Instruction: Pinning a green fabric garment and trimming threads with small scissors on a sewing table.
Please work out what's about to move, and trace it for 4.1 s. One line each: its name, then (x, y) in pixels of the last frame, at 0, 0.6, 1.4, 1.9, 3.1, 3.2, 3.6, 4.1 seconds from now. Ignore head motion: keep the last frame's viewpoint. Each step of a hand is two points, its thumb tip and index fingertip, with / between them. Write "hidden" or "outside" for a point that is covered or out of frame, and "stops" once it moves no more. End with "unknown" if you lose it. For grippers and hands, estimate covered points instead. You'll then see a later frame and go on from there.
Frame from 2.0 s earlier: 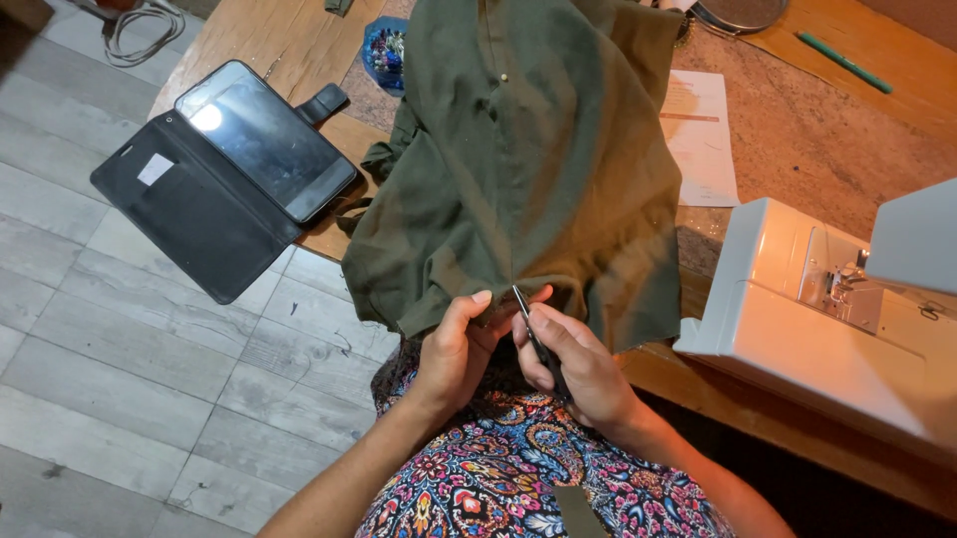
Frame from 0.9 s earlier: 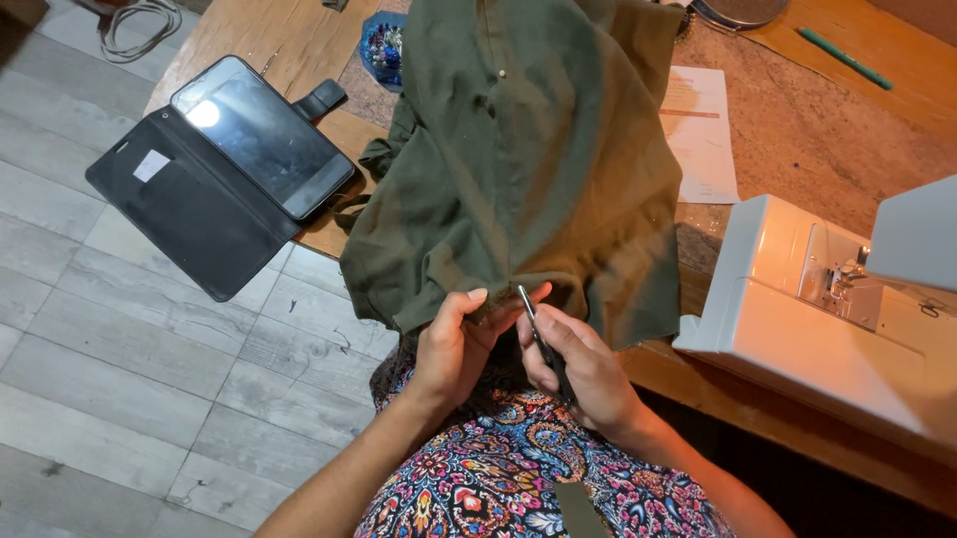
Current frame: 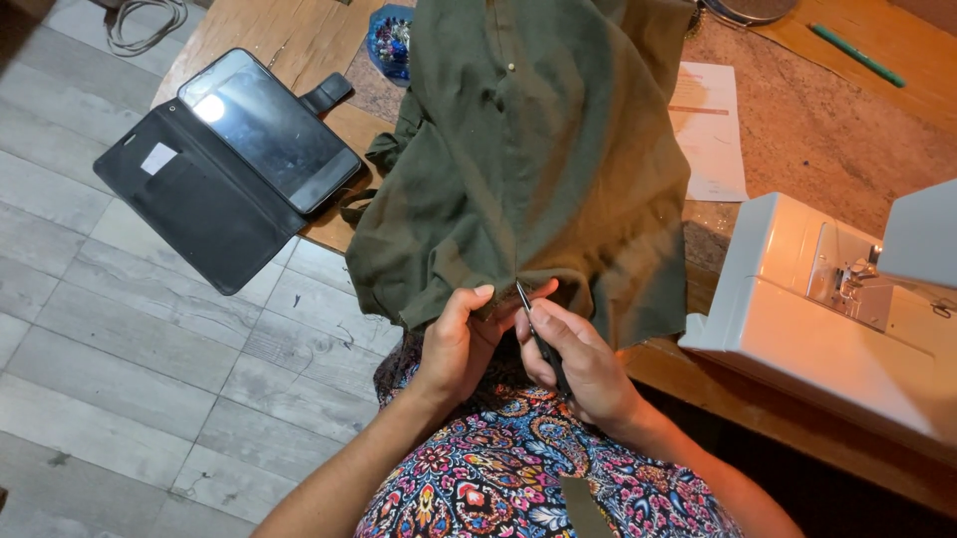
small black thread scissors: (541, 336) (544, 339) (543, 336) (545, 339) (541, 335) (541, 335) (651, 338) hidden
left hand: (488, 284)/(533, 290) (492, 290)/(531, 285) (497, 286)/(527, 289) (494, 289)/(530, 285) (497, 295)/(522, 281) (501, 291)/(527, 276) (488, 295)/(490, 314) (487, 294)/(506, 306)
right hand: (538, 308)/(515, 332) (539, 310)/(515, 336) (535, 307)/(514, 331) (540, 312)/(516, 338) (534, 306)/(514, 328) (535, 306)/(516, 328) (672, 340)/(623, 331) outside

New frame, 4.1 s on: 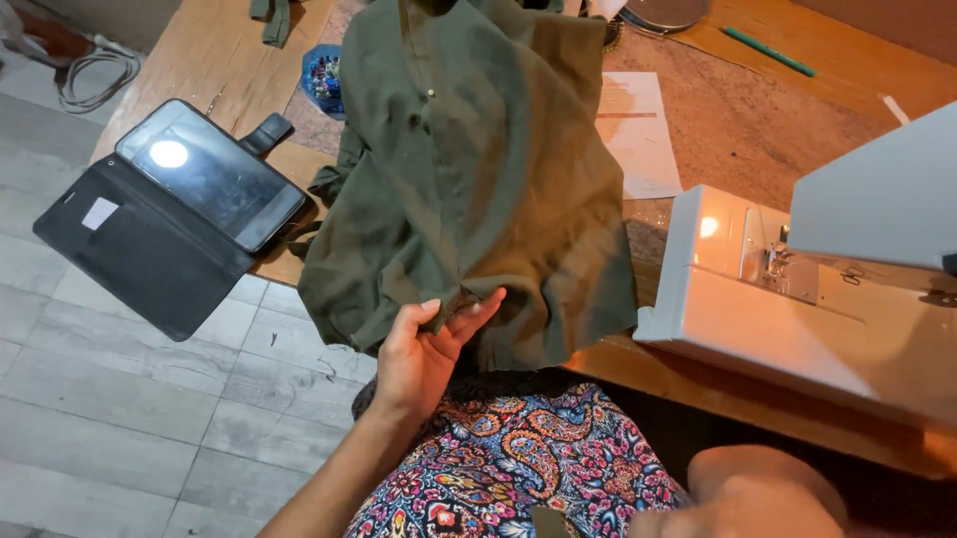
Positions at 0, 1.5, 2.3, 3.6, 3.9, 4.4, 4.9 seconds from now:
small black thread scissors: hidden (505, 300) (594, 306) (550, 322) (526, 303) (558, 309) (506, 334)
left hand: (437, 308)/(455, 317) (449, 324)/(469, 321) (422, 309)/(451, 299) (488, 366)/(504, 374) (441, 341)/(462, 336) (436, 335)/(463, 329) (458, 343)/(480, 348)
right hand: outside (466, 315)/(461, 314) (560, 312)/(548, 321) (491, 336)/(514, 301) (514, 297)/(514, 288) (570, 301)/(521, 306) (508, 319)/(500, 364)

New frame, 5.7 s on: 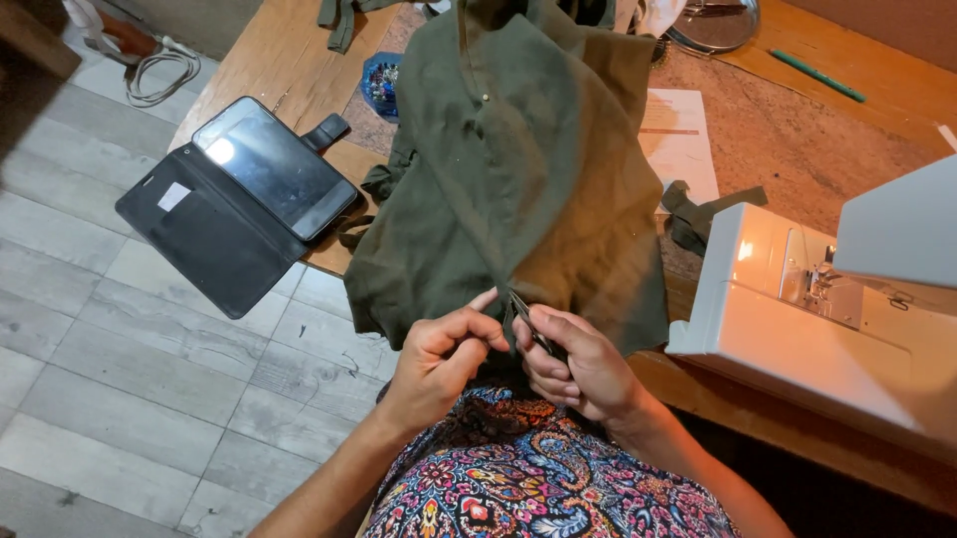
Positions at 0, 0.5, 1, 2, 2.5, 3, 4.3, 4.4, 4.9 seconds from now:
small black thread scissors: (537, 329) (536, 327) (606, 329) (610, 317) (611, 319) (611, 315) (607, 317) (604, 317) (602, 309)
left hand: (484, 339)/(507, 347) (481, 341)/(504, 351) (409, 318)/(424, 323) unknown
right hand: (535, 312)/(520, 339) (534, 309)/(522, 340) (612, 311)/(580, 333) (614, 301)/(590, 314) (616, 304)/(591, 316) (617, 302)/(593, 313) (609, 306)/(588, 314) (608, 304)/(586, 315) (562, 318)/(580, 306)

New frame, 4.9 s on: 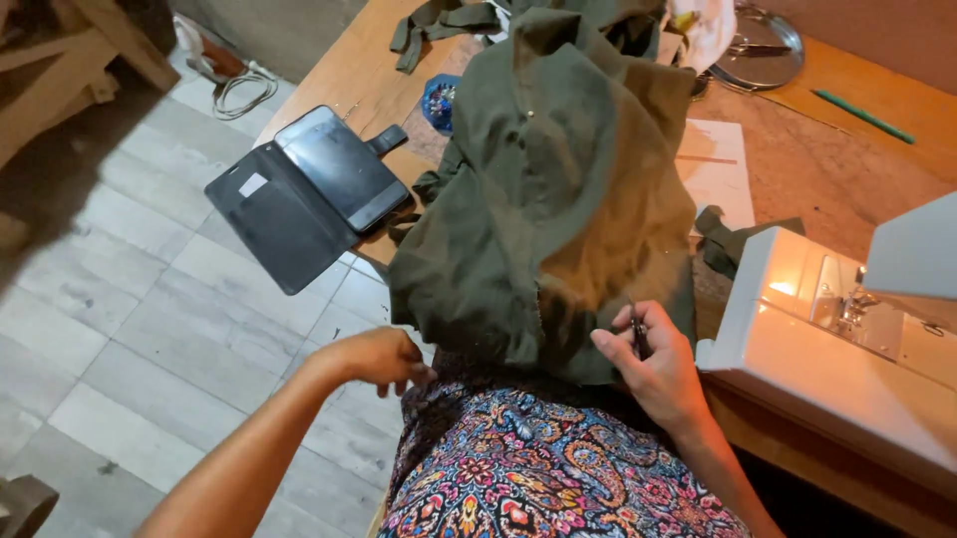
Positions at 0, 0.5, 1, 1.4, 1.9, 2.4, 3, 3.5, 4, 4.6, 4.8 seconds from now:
olive green garment: (549, 197) (564, 202) (559, 219) (557, 213) (552, 225) (554, 193) (560, 211) (567, 211) (571, 209) (573, 214) (574, 217)
small black thread scissors: (639, 332) (633, 324) (661, 325) (664, 336) (636, 70) outside (682, 228) (646, 350) (640, 360) (667, 358) (659, 362)
left hand: (424, 369)/(420, 387) (539, 307)/(521, 315) (608, 396)/(580, 434) (570, 306)/(565, 346) (536, 284)/(538, 306) (550, 287)/(556, 300) (570, 311)/(564, 314) (603, 317)/(603, 316) (570, 294)/(581, 296) (571, 319)/(580, 325) (567, 324)/(572, 338)
right hand: (599, 336)/(617, 327) (599, 334)/(614, 315) (621, 347)/(638, 332) (614, 351)/(634, 337) (582, 91)/(614, 84) outside (634, 234)/(646, 214) (610, 346)/(626, 348) (586, 354)/(628, 351) (639, 347)/(635, 343) (635, 348)/(630, 343)

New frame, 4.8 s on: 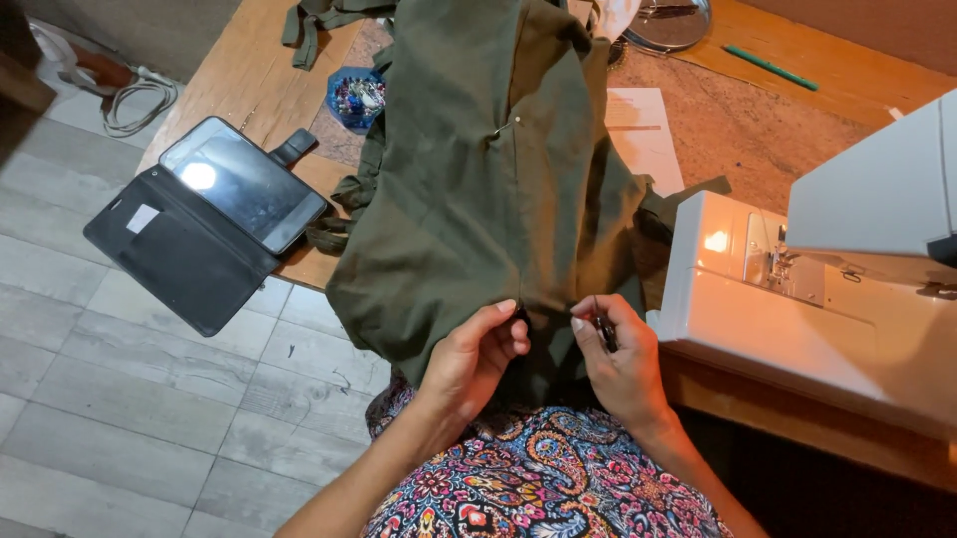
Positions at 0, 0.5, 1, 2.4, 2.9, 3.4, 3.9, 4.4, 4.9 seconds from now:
small black thread scissors: (604, 329) (602, 343) (557, 373) (572, 318) (637, 329) (619, 342) (609, 349) (551, 381) (551, 367)
left hand: (509, 305)/(516, 319) (509, 306)/(547, 302) (518, 311)/(553, 307) (540, 377)/(513, 432) (556, 332)/(558, 339) (519, 300)/(512, 340) (523, 320)/(535, 338) (521, 319)/(558, 334) (529, 317)/(559, 341)
right hand: (579, 318)/(574, 313) (613, 318)/(568, 318) (554, 334)/(534, 361) (527, 362)/(572, 319) (600, 330)/(607, 326) (589, 329)/(587, 313) (572, 341)/(577, 326) (551, 351)/(532, 371) (549, 339)/(531, 360)

